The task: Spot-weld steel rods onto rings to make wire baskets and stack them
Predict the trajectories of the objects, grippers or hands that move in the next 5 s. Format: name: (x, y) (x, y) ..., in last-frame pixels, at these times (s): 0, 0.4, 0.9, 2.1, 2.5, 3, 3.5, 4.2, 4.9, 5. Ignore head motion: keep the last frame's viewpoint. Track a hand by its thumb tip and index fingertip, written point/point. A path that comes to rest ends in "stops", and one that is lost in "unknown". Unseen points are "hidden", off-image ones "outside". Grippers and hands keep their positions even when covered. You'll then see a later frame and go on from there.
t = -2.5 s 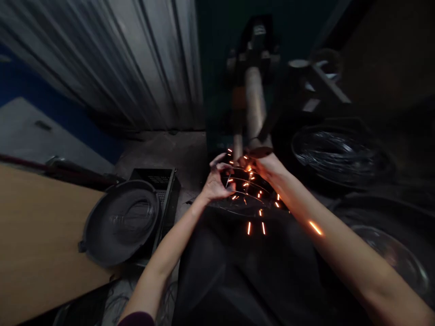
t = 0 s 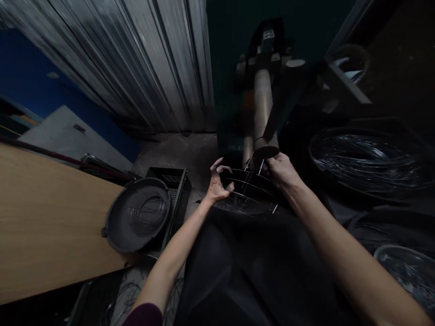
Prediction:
round wire basket: (253, 190) (247, 186) (251, 192) (261, 252) (249, 245) (247, 239) (247, 250) (256, 240) (256, 200) (257, 198)
curved steel rod: (261, 167) (252, 164) (262, 166) hidden hidden hidden hidden hidden hidden hidden
left hand: (233, 184)/(221, 160) (231, 180)/(218, 157) (233, 184)/(224, 160) (242, 244)/(248, 246) (242, 251)/(248, 250) (262, 234)/(264, 226) (258, 221)/(255, 220) (239, 249)/(248, 222) (243, 204)/(247, 183) (243, 202)/(248, 182)
right hand: (257, 149)/(265, 156) (253, 147)/(260, 153) (258, 143)/(266, 146) (264, 190)/(262, 189) (255, 189)/(251, 187) (254, 192)/(249, 179) (249, 242)/(247, 225) (245, 212)/(252, 216) (261, 168)/(268, 170) (258, 167)/(265, 169)

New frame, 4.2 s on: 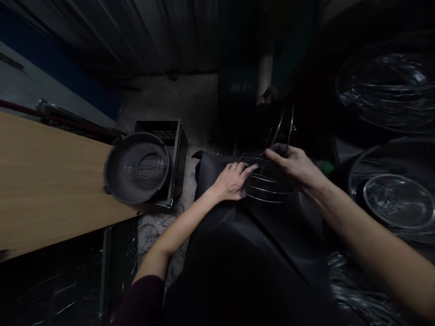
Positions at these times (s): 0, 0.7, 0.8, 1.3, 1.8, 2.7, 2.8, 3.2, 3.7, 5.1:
round wire basket: (265, 179) (275, 136) (275, 133) (277, 120) (275, 125) (265, 121) (264, 121) (263, 122) (264, 123) (282, 182)
left hand: (245, 190)/(256, 164) (256, 144)/(263, 118) (255, 142)/(264, 116) (261, 126)/(267, 85) (259, 122)/(268, 81) (248, 124)/(241, 83) stops
right hand: (262, 150)/(266, 155) (297, 81)/(297, 92) (292, 82)/(293, 92) (285, 75)/(295, 79) (278, 77)/(292, 79) (283, 60)/(300, 68) (282, 60)/(299, 68) (280, 63)/(296, 71) (282, 57)/(293, 69) (352, 132)/(342, 106)

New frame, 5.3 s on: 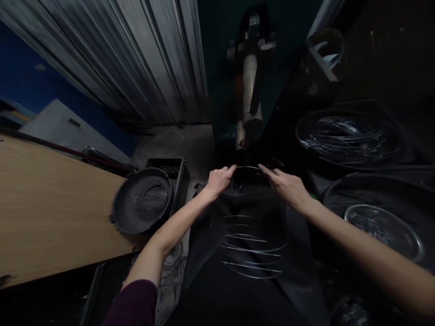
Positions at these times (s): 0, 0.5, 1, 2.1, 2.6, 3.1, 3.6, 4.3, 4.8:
round wire basket: (253, 237) (250, 229) (252, 223) (247, 220) (238, 205) (237, 181) (227, 171) (220, 167) (218, 168)
left hand: (230, 170)/(237, 165) (229, 157)/(237, 151) (231, 153)/(237, 148) (233, 151)/(234, 150) (203, 192)/(212, 201) (206, 171)/(212, 176) (208, 162)/(214, 166) (202, 160)/(207, 163) (200, 160)/(207, 163)
right hand: (269, 175)/(261, 163) (265, 160)/(254, 151) (264, 154)/(254, 147) (265, 157)/(264, 166) (292, 157)/(282, 161) (354, 213)/(354, 216) unknown

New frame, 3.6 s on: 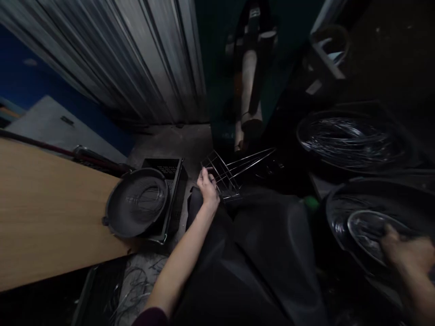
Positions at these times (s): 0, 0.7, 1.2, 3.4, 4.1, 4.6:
round wire basket: (224, 176) (217, 171) (215, 172) (227, 195) (233, 198) (229, 182)
left hand: (204, 166)/(211, 170) (197, 164)/(204, 167) (196, 163)/(203, 166) (197, 182)/(209, 187) (208, 186)/(213, 189) (209, 173)/(213, 174)

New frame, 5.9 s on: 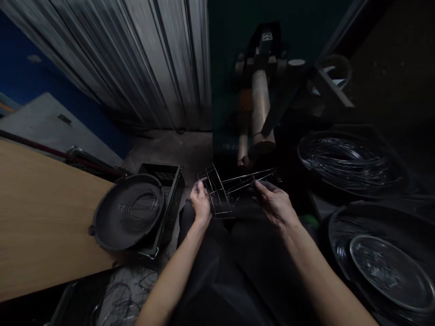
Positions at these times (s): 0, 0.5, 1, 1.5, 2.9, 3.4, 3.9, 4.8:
short steel rod: (254, 177) (252, 174) (250, 170) hidden hidden hidden hidden hidden
round wire basket: hidden hidden hidden hidden (138, 219) (140, 214) (171, 211) (249, 235)
left hand: (201, 180)/(205, 179) (202, 174)/(206, 174) (203, 172)/(208, 172) (202, 166)/(206, 167) unknown
right hand: (252, 180)/(256, 182) (250, 176)/(255, 178) (252, 175)/(253, 175) (261, 184)/(262, 188) unknown

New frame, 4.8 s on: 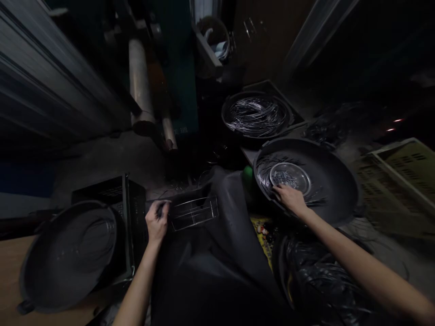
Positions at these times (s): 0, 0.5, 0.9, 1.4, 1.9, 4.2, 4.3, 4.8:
round wire basket: (193, 212) (182, 221) (196, 211) (178, 188) (175, 170) stops
curved steel rod: hidden (231, 131) (184, 175) (171, 152) (169, 152) hidden hidden hidden
curved steel rod: hidden hidden hidden hidden hidden (289, 160) (300, 148) (212, 145)
left hand: (168, 203)/(169, 205) (221, 214)/(221, 195) (186, 217)/(180, 199) (176, 191)/(162, 174) (173, 177)/(151, 159) (250, 195)/(255, 188) (263, 187)/(267, 179) (212, 175)/(220, 178)
right hand: (273, 191)/(272, 192) (234, 160)/(240, 161) (178, 179)/(189, 180) (160, 151)/(174, 152) (157, 141)/(170, 142) (290, 161)/(287, 165) (296, 145)/(295, 153) (208, 128)/(212, 136)

